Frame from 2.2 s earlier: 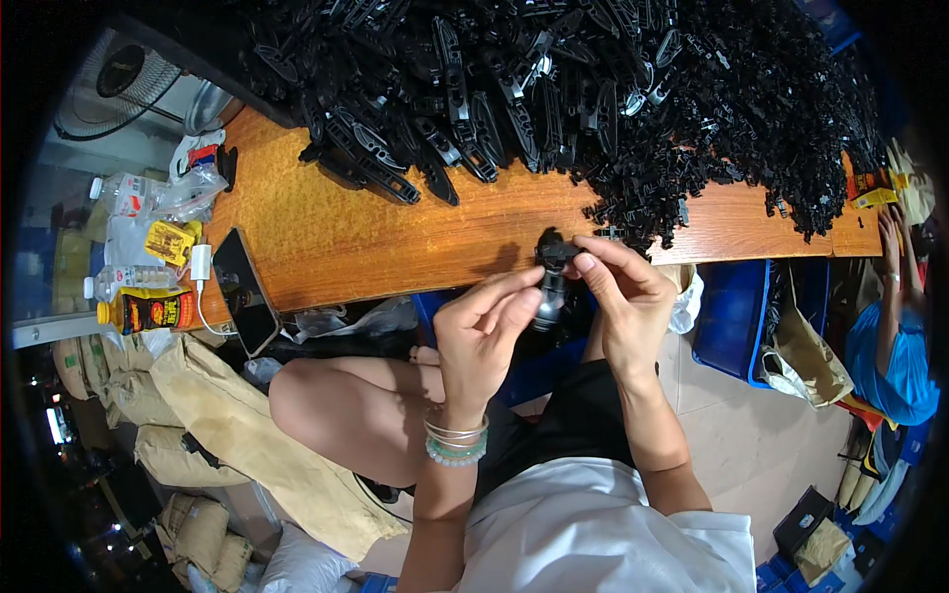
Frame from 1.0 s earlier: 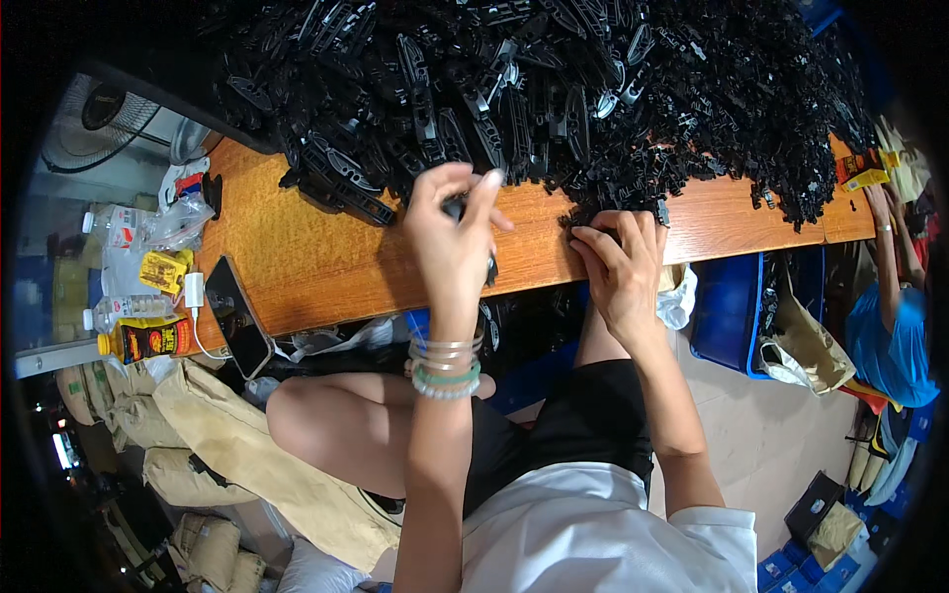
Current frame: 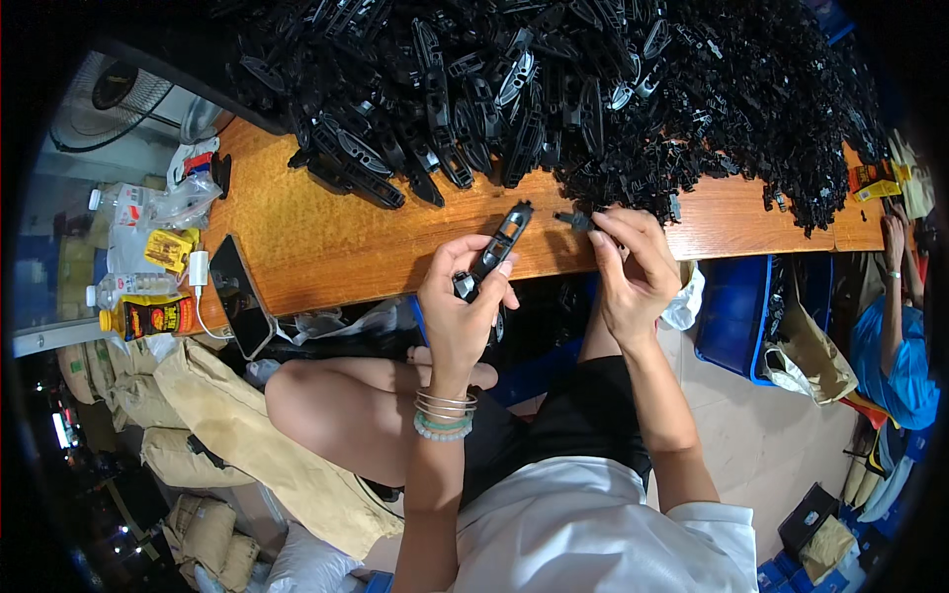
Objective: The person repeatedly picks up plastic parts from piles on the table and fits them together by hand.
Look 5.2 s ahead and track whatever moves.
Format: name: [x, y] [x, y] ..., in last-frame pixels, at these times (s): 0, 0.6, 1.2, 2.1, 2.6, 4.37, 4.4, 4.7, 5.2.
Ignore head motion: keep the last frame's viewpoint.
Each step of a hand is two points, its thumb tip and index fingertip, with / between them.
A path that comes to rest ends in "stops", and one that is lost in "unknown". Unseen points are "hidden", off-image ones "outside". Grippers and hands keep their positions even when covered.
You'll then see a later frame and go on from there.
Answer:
black oblong plastic shell: [498, 246] [508, 266] [516, 281] hidden hidden hidden hidden hidden hidden
small black plastic clip: [575, 221] [527, 259] hidden hidden hidden hidden hidden hidden hidden
black oblong plastic shell: hidden [511, 221] [511, 221] [491, 241] [512, 275] hidden hidden hidden hidden
black oblong plastic shell: hidden hidden hidden hidden hidden [523, 249] [521, 255] [517, 280] [529, 283]
small black plastic clip: hidden hidden hidden hidden hidden [559, 247] [554, 255] [536, 278] hidden
left hand: [505, 263]/[489, 240] [510, 274]/[508, 249] [515, 294]/[507, 277] [488, 259]/[475, 242] [509, 293]/[500, 266] [548, 265]/[522, 248] [553, 283]/[527, 261] [547, 297]/[532, 273] [533, 296]/[530, 274]
right hand: [594, 237]/[597, 218] [547, 262]/[545, 247] [539, 293]/[545, 267] [589, 246]/[591, 225] [586, 259]/[587, 242] [570, 260]/[574, 246] [567, 265]/[570, 251] [557, 288]/[558, 275] [554, 290]/[560, 259]

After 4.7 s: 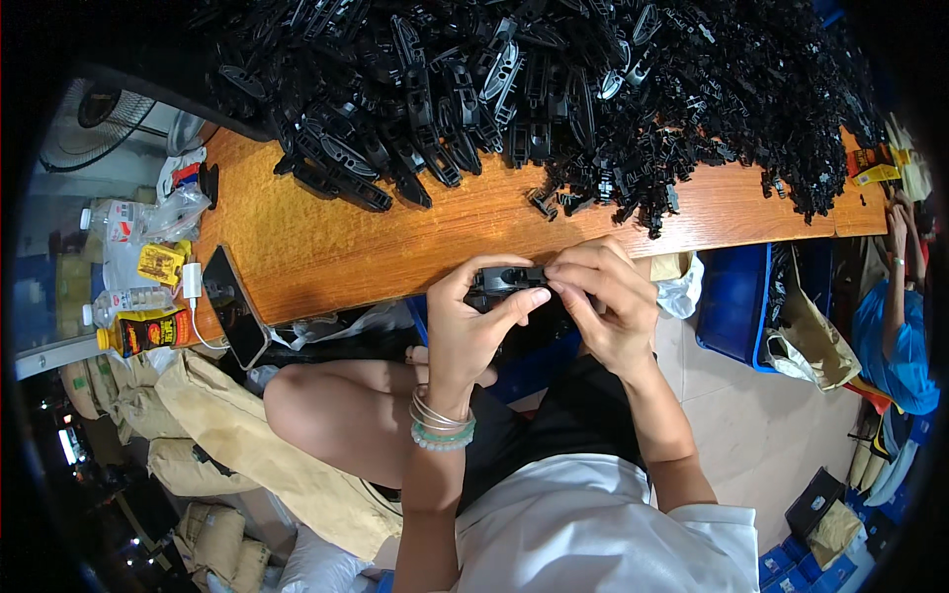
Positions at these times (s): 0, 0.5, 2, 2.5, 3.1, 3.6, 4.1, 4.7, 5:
black oblong plastic shell: hidden hidden hidden hidden hidden hidden [489, 224] [518, 267] [515, 271]
small black plastic clip: hidden hidden hidden hidden hidden [566, 206] [551, 216] [543, 261] [531, 266]
left hand: [543, 295]/[526, 271] [529, 295]/[525, 272] [511, 286]/[507, 252] [520, 288]/[521, 266] [515, 261]/[518, 258] [527, 154]/[515, 144] [499, 225]/[465, 239] [530, 283]/[522, 253] [532, 283]/[522, 258]
right hand: [554, 286]/[554, 272] [550, 288]/[555, 256] [571, 268]/[570, 249] [562, 270]/[567, 262] [560, 272]/[561, 247] [582, 236]/[579, 216] [563, 233]/[567, 219] [557, 264]/[559, 254] [555, 273]/[560, 254]

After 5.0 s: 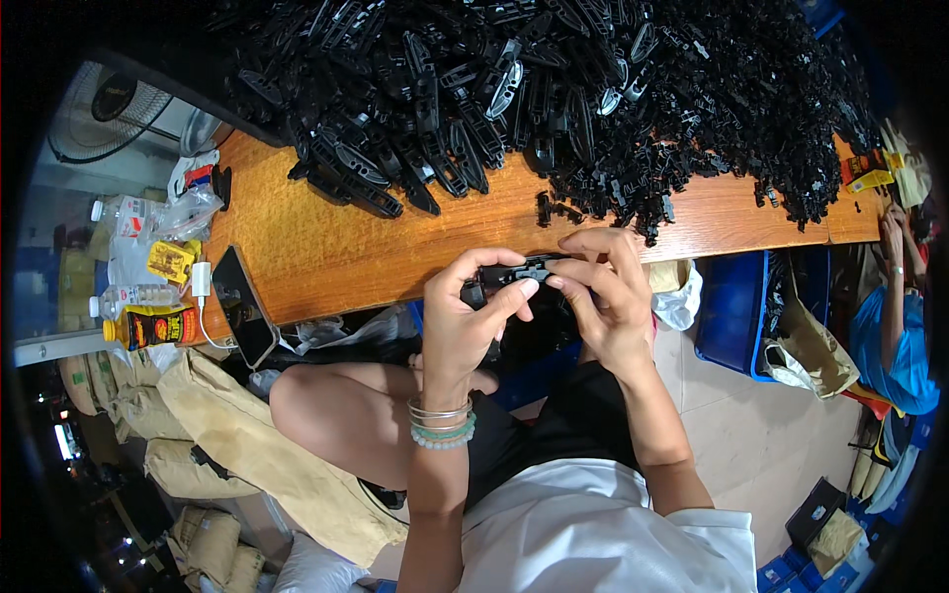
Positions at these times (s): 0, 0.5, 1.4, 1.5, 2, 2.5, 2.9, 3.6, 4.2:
black oblong plastic shell: [517, 276] [528, 309] hidden hidden hidden hidden hidden hidden hidden
black oblong plastic shell: hidden hidden [535, 247] [526, 268] [516, 280] [522, 290] hidden hidden hidden
small black plastic clip: hidden hidden [544, 255] [537, 259] [533, 275] hidden hidden hidden hidden
black oblong plastic shell: hidden hidden hidden hidden hidden hidden [463, 161] [492, 257] [509, 282]
small black plastic clip: [543, 209] [543, 209] [543, 209] [543, 209] [543, 209] [543, 209] [534, 215] [532, 240] [528, 275]
left hand: [533, 287]/[524, 264] [515, 289]/[515, 275] [537, 275]/[534, 239] [537, 281]/[526, 246] [525, 294]/[523, 267] [524, 289]/[524, 286] [469, 184]/[445, 181] [503, 266]/[484, 243] [523, 294]/[510, 277]
right hand: [555, 278]/[559, 260] [564, 269]/[567, 259] [560, 265]/[556, 248] [551, 269]/[548, 254] [566, 286]/[555, 268] [546, 296]/[544, 274] [544, 228]/[558, 223] [558, 254]/[553, 238] [559, 288]/[549, 265]

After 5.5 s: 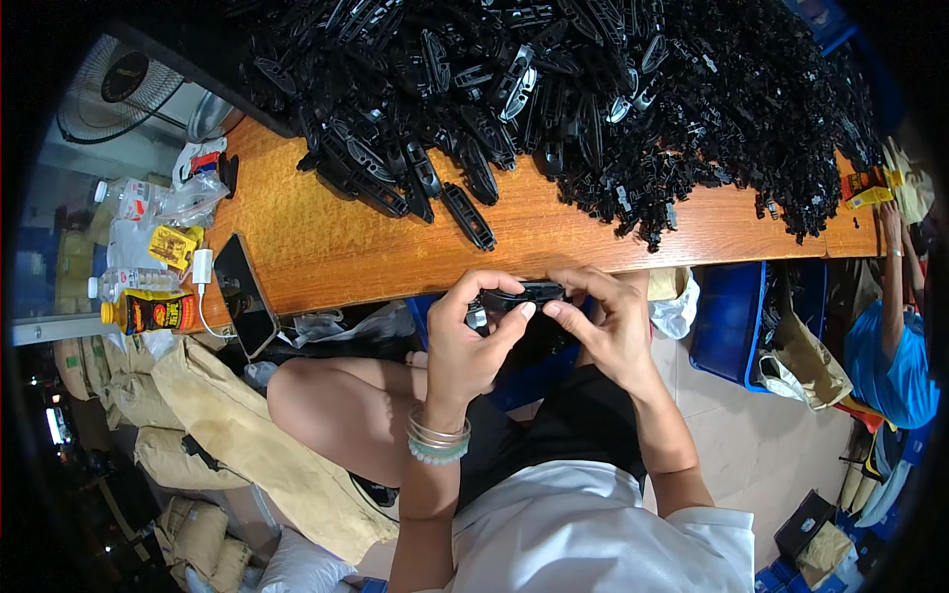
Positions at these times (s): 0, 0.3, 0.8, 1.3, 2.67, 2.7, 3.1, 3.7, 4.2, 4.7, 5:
black oblong plastic shell: [522, 295] [528, 321] hidden hidden hidden hidden hidden hidden hidden hidden hidden
black oblong plastic shell: [467, 216] [467, 216] [459, 237] [492, 265] [521, 289] [521, 289] [525, 288] hidden hidden hidden hidden
small black plastic clip: hidden hidden [554, 230] [576, 220] [541, 285] [541, 285] hidden hidden hidden hidden hidden
black oblong plastic shell: [477, 172] [477, 172] [477, 172] [477, 172] [477, 172] [477, 172] [477, 172] [480, 185] [548, 254] [527, 279] [521, 274]
small black plastic clip: hidden hidden hidden hidden [560, 212] [560, 212] [560, 212] [560, 223] [559, 251] [547, 275] [539, 274]
left hand: [526, 308]/[516, 293] [521, 324]/[524, 302] [460, 252]/[454, 221] [502, 278]/[488, 256] [534, 303]/[526, 279] [535, 303]/[527, 280] [529, 302]/[526, 287] [488, 203]/[463, 202] [558, 294]/[542, 266] [536, 294]/[515, 268] [538, 284]/[518, 270]
right hand: [548, 313]/[555, 283] [562, 304]/[565, 294] [572, 247]/[570, 225] [587, 235]/[586, 214] [564, 282]/[567, 276] [563, 281]/[566, 276] [548, 305]/[551, 273] [577, 243]/[578, 229] [573, 258]/[573, 244] [576, 281]/[572, 266] [570, 298]/[562, 280]

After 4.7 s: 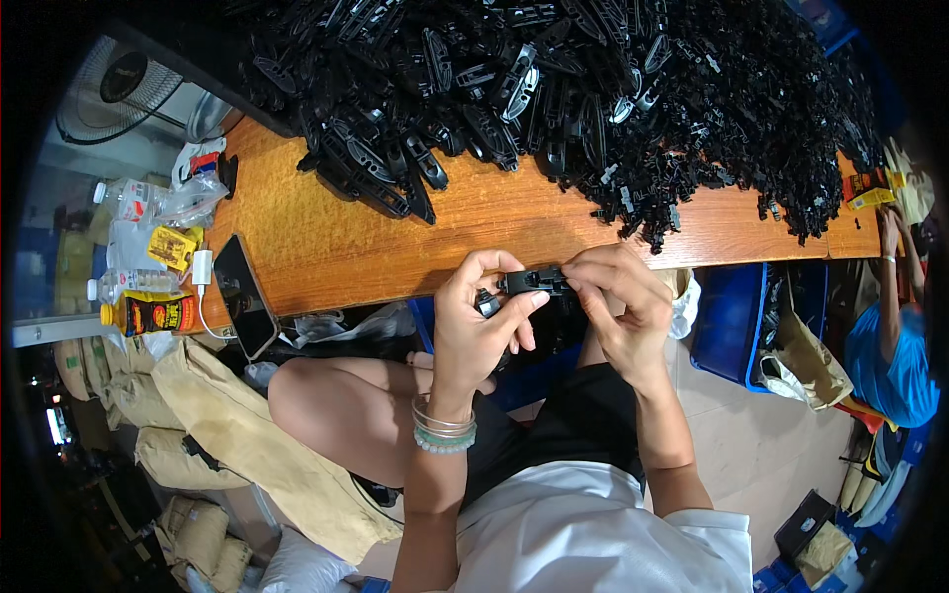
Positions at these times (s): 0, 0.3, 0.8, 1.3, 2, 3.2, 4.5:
black oblong plastic shell: [531, 282] [525, 276] [522, 309] hidden hidden hidden hidden
black oblong plastic shell: hidden hidden hidden hidden hidden [547, 307] [540, 326]
small black plastic clip: hidden hidden hidden hidden hidden [579, 291] [557, 323]
left hand: [538, 295]/[517, 269] [540, 285]/[520, 271] [517, 323]/[521, 302] [588, 90]/[550, 41] [547, 190]/[535, 177] [554, 323]/[545, 293] [553, 339]/[550, 313]
right hand: [579, 283]/[575, 268] [573, 299]/[565, 281] [563, 286]/[563, 268] [579, 200]/[602, 161] [557, 229]/[596, 185] [592, 311]/[591, 293] [582, 334]/[580, 320]

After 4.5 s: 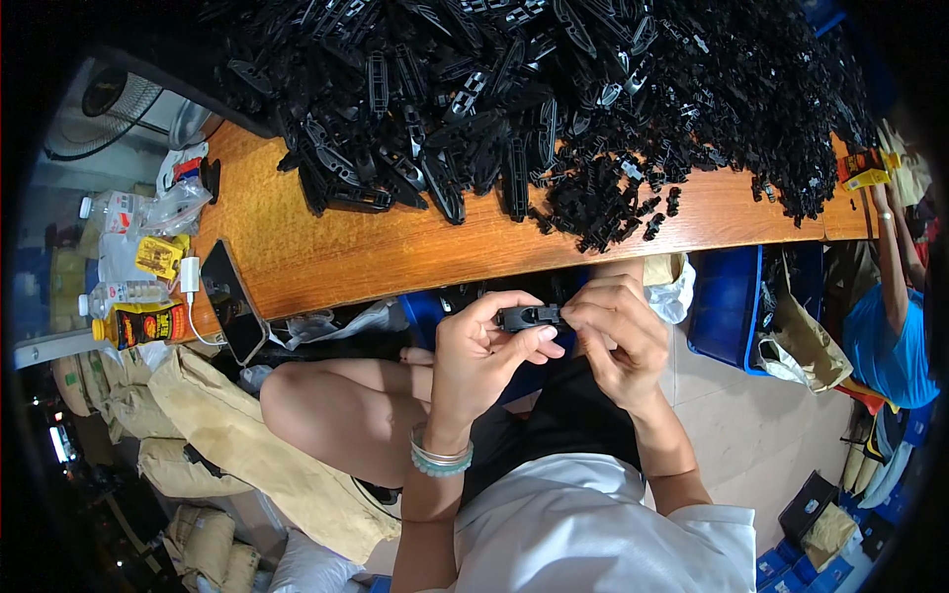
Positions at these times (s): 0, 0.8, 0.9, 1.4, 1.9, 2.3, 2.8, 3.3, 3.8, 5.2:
black oblong plastic shell: [515, 178] [515, 178] [515, 178] [515, 178] [515, 178] [515, 178] [511, 172] [485, 184] [518, 276] [525, 315]
small black plastic clip: hidden hidden hidden hidden hidden hidden hidden hidden [604, 245] [539, 314]
left hand: [544, 331]/[539, 304] [528, 307]/[529, 286] [529, 306]/[525, 292] [548, 311]/[526, 287] [542, 306]/[522, 279] [518, 297]/[521, 282] [522, 189]/[490, 177] [505, 197]/[470, 194] [527, 298]/[500, 277] [532, 331]/[523, 308]
right hand: [574, 324]/[571, 311] [552, 315]/[548, 282] [552, 319]/[545, 287] [557, 315]/[547, 287] [556, 307]/[546, 284] [555, 309]/[543, 291] [598, 233]/[597, 215] [617, 243]/[628, 229] [610, 255]/[610, 228] [560, 324]/[557, 301]

